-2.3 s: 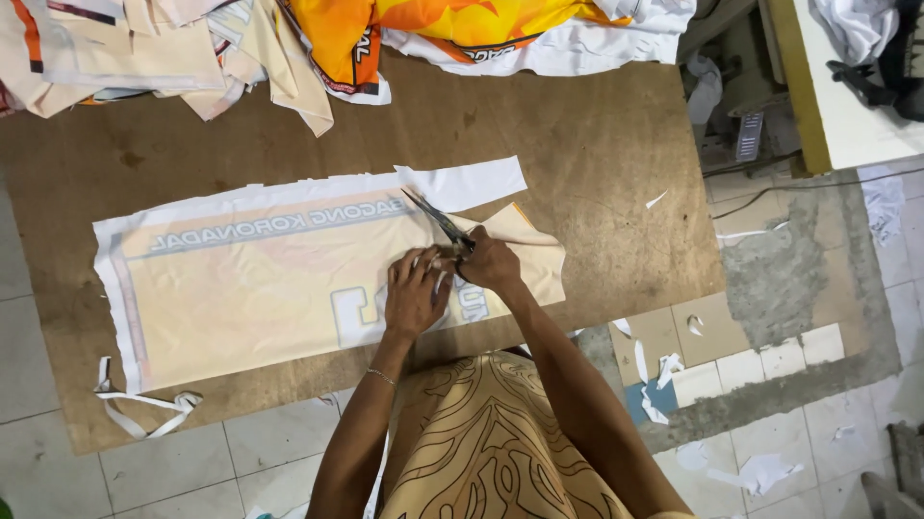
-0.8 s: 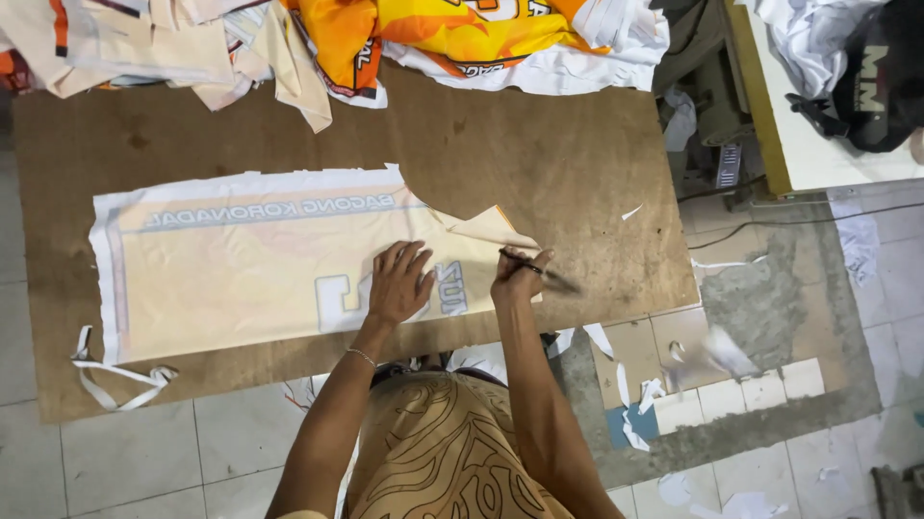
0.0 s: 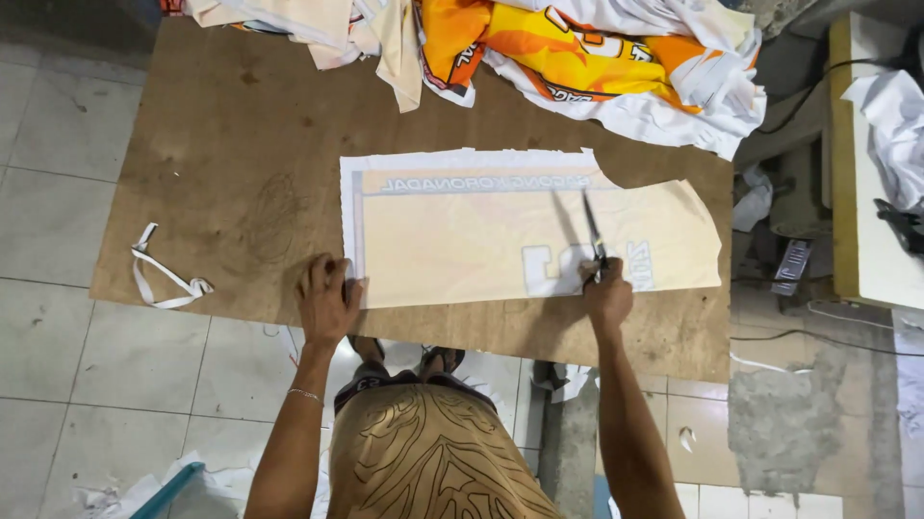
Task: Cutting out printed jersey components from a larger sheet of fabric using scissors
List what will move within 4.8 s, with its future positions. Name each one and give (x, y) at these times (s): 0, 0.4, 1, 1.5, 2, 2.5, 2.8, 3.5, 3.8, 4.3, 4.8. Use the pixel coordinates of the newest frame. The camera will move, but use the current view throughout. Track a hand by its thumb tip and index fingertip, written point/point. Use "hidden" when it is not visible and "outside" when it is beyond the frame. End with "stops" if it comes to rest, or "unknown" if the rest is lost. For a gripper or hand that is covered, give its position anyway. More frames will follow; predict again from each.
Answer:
black tailor scissors: (596, 241) (489, 323) (354, 347) (352, 345) (344, 315) (348, 283) (346, 269) (340, 233) (346, 226) (358, 213) (518, 247)
cream printed jersey panel: (527, 234) (530, 236) (506, 238) (501, 238) (502, 240) (501, 235) (502, 230) (508, 228) (511, 227) (517, 238) (517, 238)
tangled white fabric strip: (163, 277) (163, 277) (163, 277) (163, 277) (163, 277) (163, 277) (163, 277) (163, 277) (163, 277) (154, 271) (309, 348)
short white fabric strip: hidden hidden (341, 233) (338, 231) (338, 237) (338, 232) (334, 235) (334, 238) (335, 239) (261, 245) (312, 346)
left hand: (360, 281)/(346, 259) (361, 283)/(354, 277) (343, 309)/(329, 278) (339, 309)/(325, 279) (338, 312)/(325, 284) (334, 311)/(321, 286) (332, 310)/(318, 286) (333, 311)/(320, 286) (335, 313)/(321, 287) (196, 300)/(199, 288) (320, 389)/(319, 373)
right hand: (595, 268)/(609, 264) (493, 345)/(495, 341) (339, 366)/(349, 382) (325, 356)/(347, 357) (323, 325)/(345, 338) (328, 285)/(350, 305) (323, 274)/(362, 291) (320, 230)/(340, 259) (325, 224)/(344, 249) (339, 215)/(358, 234) (500, 277)/(518, 274)

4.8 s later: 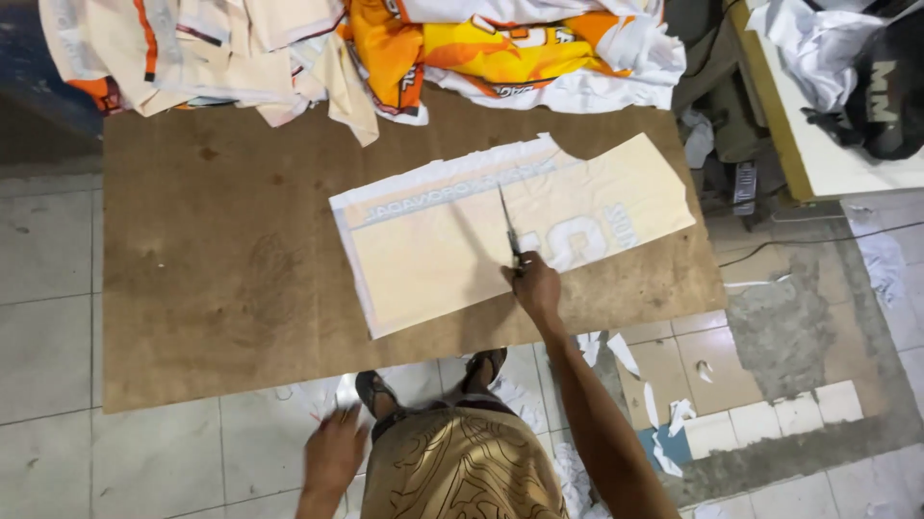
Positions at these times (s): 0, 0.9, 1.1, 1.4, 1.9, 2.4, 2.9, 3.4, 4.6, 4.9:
black tailor scissors: (513, 238) (555, 282) (580, 240) (615, 215) (560, 193) (554, 188) (537, 192) (513, 194) (451, 201) (430, 202)
cream printed jersey panel: (513, 231) (464, 268) (455, 270) (442, 270) stops
left hand: (368, 429)/(361, 414) (486, 281)/(459, 250) (495, 277)/(475, 239) (507, 272)/(485, 236) (520, 271)/(499, 232) (522, 270)/(501, 230) (523, 272)/(500, 233) (524, 272)/(499, 233) (517, 272)/(493, 236) (515, 273)/(491, 234)
right hand: (505, 270)/(519, 263) (557, 311)/(568, 302) (593, 269)/(595, 249) (632, 223)/(620, 220) (578, 205)/(569, 192) (580, 207)/(568, 190) (558, 211)/(548, 190) (536, 214)/(527, 192) (468, 224)/(466, 200) (451, 217)/(448, 200)

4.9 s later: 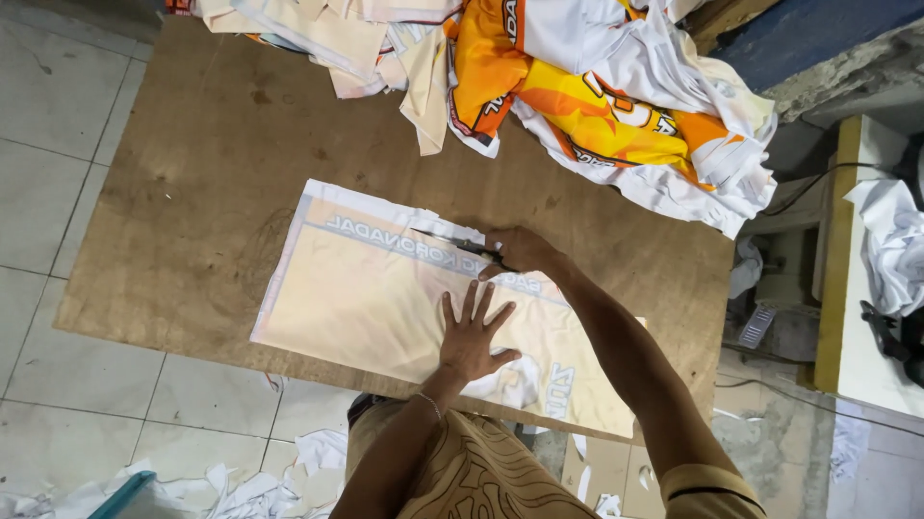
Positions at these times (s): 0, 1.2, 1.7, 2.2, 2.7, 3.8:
black tailor scissors: (466, 245) (385, 222) (356, 210) (429, 199) (608, 257) (580, 330)
cream printed jersey panel: (442, 314) (442, 314) (442, 314) (442, 314) (442, 314) (390, 285)
long white fabric strip: (437, 223) (437, 223) (437, 223) (437, 223) (699, 471) hidden
left hand: (519, 355)/(512, 303) (518, 354)/(509, 303) (517, 353)/(508, 302) (508, 322)/(488, 280) (598, 412)/(610, 391) (299, 265)/(260, 261)
right hand: (480, 271)/(485, 249) (392, 257)/(410, 224) (361, 246)/(380, 218) (408, 209)/(432, 208) (585, 272)/(608, 261) (572, 353)/(575, 349)

